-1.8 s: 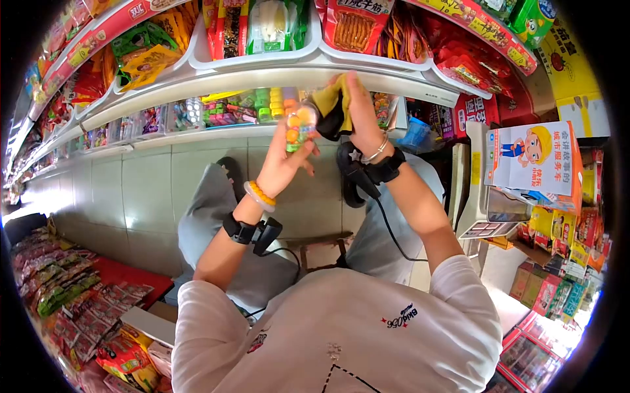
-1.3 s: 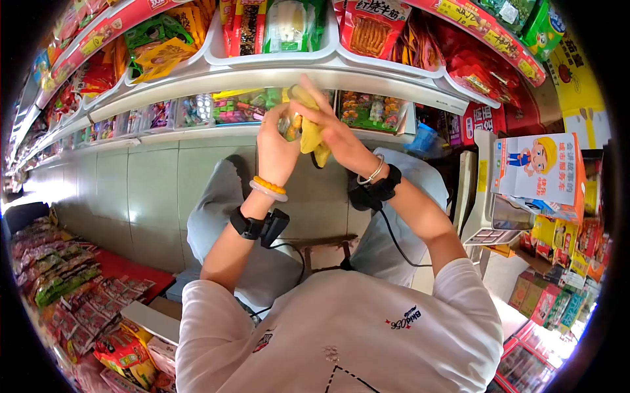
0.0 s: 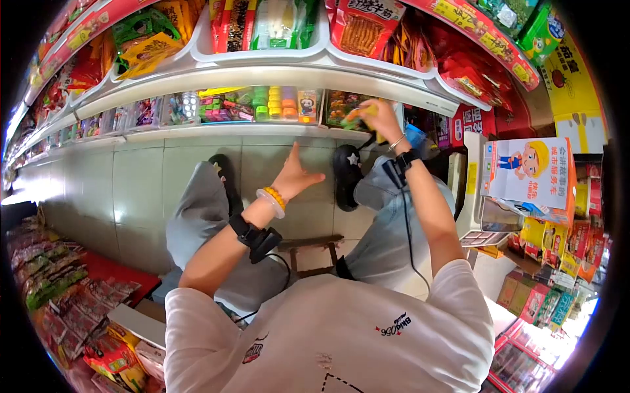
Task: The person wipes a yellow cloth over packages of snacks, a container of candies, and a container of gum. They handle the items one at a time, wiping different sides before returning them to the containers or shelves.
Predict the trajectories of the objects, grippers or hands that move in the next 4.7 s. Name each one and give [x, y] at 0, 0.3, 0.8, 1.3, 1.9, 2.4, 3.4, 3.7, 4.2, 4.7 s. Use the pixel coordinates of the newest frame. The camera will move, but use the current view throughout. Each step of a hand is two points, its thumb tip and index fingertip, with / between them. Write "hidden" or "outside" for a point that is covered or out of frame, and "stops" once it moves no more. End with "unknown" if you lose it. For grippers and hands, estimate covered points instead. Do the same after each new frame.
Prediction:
yellow cloth with black trim: [372, 118] [367, 111] hidden hidden hidden hidden [253, 194] hidden hidden hidden
small brown wooden stool: [312, 255] [312, 255] [312, 255] [306, 264] [285, 244] [271, 231] [256, 215] [246, 216] [232, 218] [239, 221]
left hand: [323, 177]/[293, 145] [321, 181]/[295, 142] [314, 184]/[287, 145] [298, 253]/[296, 243] [308, 262]/[303, 257] [296, 235]/[291, 235] [251, 209]/[251, 203] [283, 199]/[282, 199] [219, 216]/[213, 221] [222, 211]/[222, 212]
right hand: [360, 114]/[362, 107] [361, 112]/[363, 106] [355, 116]/[356, 110] [358, 117]/[364, 109] [319, 252]/[317, 246] [311, 234]/[313, 229] [240, 202]/[243, 203] [289, 207]/[292, 205] [240, 215]/[243, 217] [224, 206]/[225, 203]

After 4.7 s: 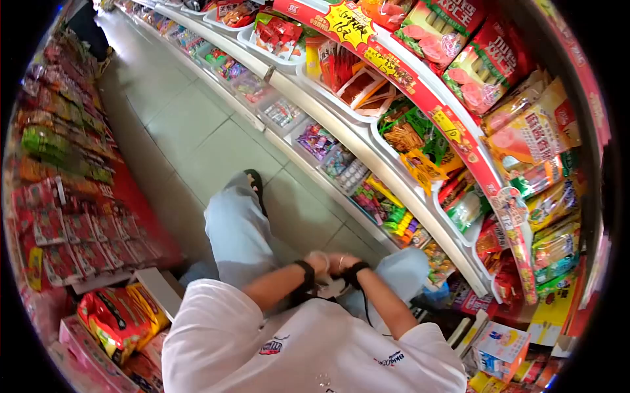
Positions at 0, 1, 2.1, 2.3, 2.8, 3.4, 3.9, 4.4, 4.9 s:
yellow cloth with black trim: hidden [295, 181] [331, 132] [275, 141] [324, 115] [308, 141] [321, 134] [314, 129] [264, 139]
small brown wooden stool: [330, 287] [296, 285] stops
orange snack packet with white-edged clear back: hidden hidden [292, 119] [298, 109] [299, 136] [307, 116] [299, 121] [271, 130] [259, 120]
orange snack packet with white-edged clear back: hidden hidden [265, 103] [265, 101] [279, 110] [304, 113] [287, 109] [274, 109] [259, 110]
left hand: [314, 267]/[313, 268] [359, 97]/[354, 85] [280, 118]/[280, 108] [275, 130]/[278, 116] [289, 130]/[293, 120] [301, 136]/[304, 108] [288, 131]/[280, 105] [265, 118]/[283, 109] [245, 119]/[269, 110]
right hand: [327, 270]/[325, 266] [299, 185]/[294, 181] [324, 142]/[336, 116] [261, 161]/[259, 130] [317, 112]/[325, 96] [302, 127]/[313, 110] [309, 123]/[314, 110] [304, 118]/[315, 101] [254, 154]/[259, 113]

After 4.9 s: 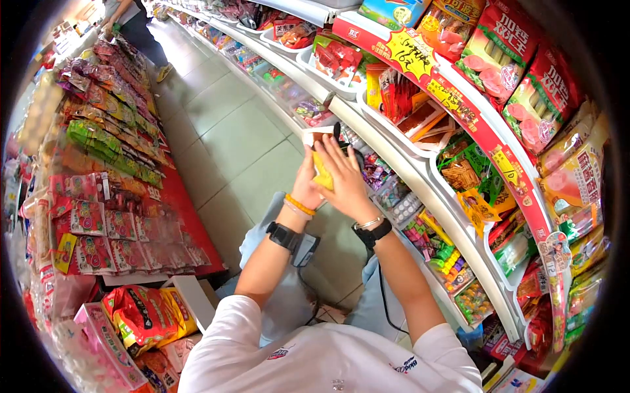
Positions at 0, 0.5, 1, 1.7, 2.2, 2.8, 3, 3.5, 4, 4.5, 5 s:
yellow cloth with black trim: [324, 169] [325, 185] [375, 272] [391, 196] [386, 195] [392, 197] [386, 201] [381, 204] [376, 194] [368, 195] [395, 198]
orange snack packet with white-edged clear back: [319, 147] [325, 143] [341, 159] [352, 160] [370, 154] [375, 156] [371, 161] [369, 166] [376, 156] [367, 151] [415, 104]
orange snack packet with white-edged clear back: [320, 138] [305, 137] [318, 139] [329, 145] [336, 156] [345, 160] [348, 160] [352, 166] [362, 154] [363, 150] [412, 101]
left hand: [304, 145]/[329, 138] [306, 141]/[338, 132] [321, 138]/[349, 132] [350, 156]/[353, 147] [331, 139]/[344, 136] [333, 140]/[345, 137] [337, 142]/[346, 137] [346, 147]/[351, 142] [360, 156]/[348, 131] [379, 165]/[367, 139] [435, 123]/[424, 96]
right hand: [312, 183]/[319, 142] [317, 193]/[315, 155] [305, 342]/[316, 320] [373, 192]/[385, 177] [373, 176]/[373, 174] [379, 178]/[378, 176] [370, 182]/[369, 181] [364, 186]/[362, 179] [368, 175]/[371, 173] [358, 189]/[368, 182] [397, 170]/[396, 168]

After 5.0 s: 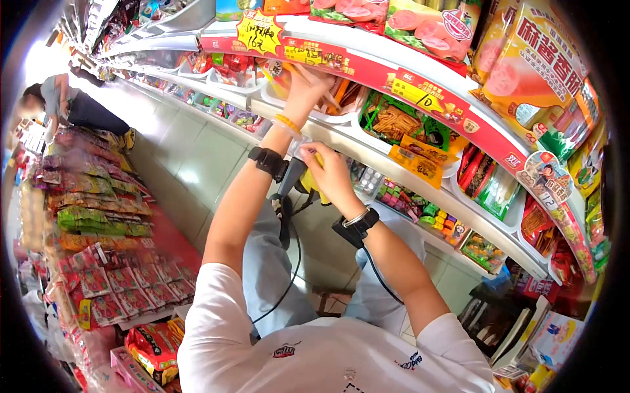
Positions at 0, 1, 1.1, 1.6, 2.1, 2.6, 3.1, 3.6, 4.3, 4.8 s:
yellow cloth with black trim: [312, 180] [315, 178] [316, 176] [319, 176] [322, 177] [324, 173] [321, 170] [325, 155] [240, 198] [284, 153]
orange snack packet with white-edged clear back: hidden hidden hidden hidden hidden hidden [309, 76] [258, 170] [233, 169] [271, 180]
left hand: [332, 84]/[312, 62] [336, 95]/[332, 85] [341, 98]/[325, 72] [340, 98]/[315, 64] [322, 85]/[328, 82] [338, 80]/[324, 62] [307, 78]/[303, 55] [234, 153]/[261, 139] [210, 168]/[234, 142] [245, 165]/[272, 152]
right hand: [300, 152]/[305, 149] [303, 154]/[308, 143] [303, 152]/[308, 144] [307, 151]/[312, 148] [310, 151]/[314, 149] [313, 148]/[317, 146] [311, 144]/[316, 143] [353, 119]/[332, 120] [243, 210]/[221, 192] [277, 139]/[273, 129]

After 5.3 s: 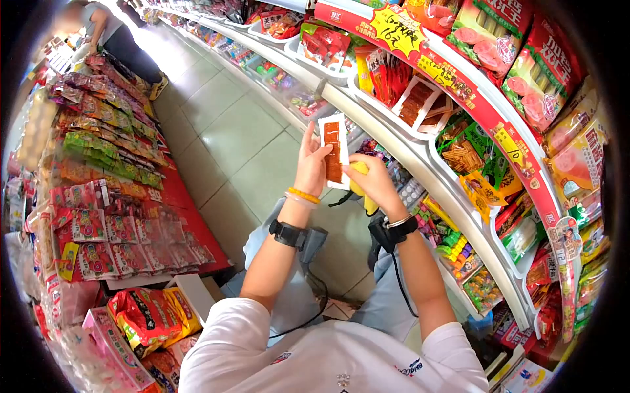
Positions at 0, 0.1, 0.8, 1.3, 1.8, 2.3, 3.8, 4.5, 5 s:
yellow cloth with black trim: [361, 184] [369, 180] [374, 143] [316, 172] [338, 148] [318, 178] [422, 144] [367, 245] [372, 239]
orange snack packet with white-edged clear back: [334, 151] [337, 150] [341, 160] [328, 150] [342, 172] [329, 150] [418, 100] stops
left hand: [327, 142]/[320, 122] [319, 135]/[320, 121] [314, 130]/[351, 125] [296, 131]/[338, 123] [304, 141]/[349, 134] [287, 138]/[333, 123] [354, 145]/[361, 129] [367, 157]/[372, 140] [394, 160]/[397, 138]
right hand: [340, 169]/[345, 163] [350, 165]/[349, 161] [358, 141]/[389, 110] [301, 188]/[308, 148] [329, 149]/[334, 122] [310, 191]/[309, 160] [419, 116]/[427, 108] [358, 223]/[358, 216] [356, 218]/[357, 216]

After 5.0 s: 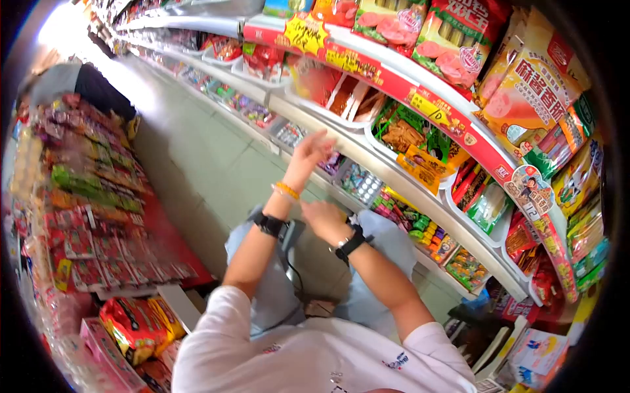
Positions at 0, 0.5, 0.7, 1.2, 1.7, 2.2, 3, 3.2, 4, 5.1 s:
left hand: [325, 150]/[328, 130] [368, 106]/[350, 99] [361, 107]/[342, 89] [354, 97]/[336, 91] [353, 101]/[357, 82] [349, 95]/[352, 72] [369, 100]/[349, 94] [360, 106]/[353, 81] [354, 105]/[354, 84] [361, 106]/[362, 93]
right hand: [307, 212]/[308, 210] [312, 201]/[318, 197] [312, 202]/[317, 197] [310, 201]/[315, 195] [311, 202]/[311, 199] [317, 205]/[316, 201] [317, 205]/[314, 202] [318, 206]/[317, 204] [318, 207]/[315, 207] [313, 207]/[314, 206]

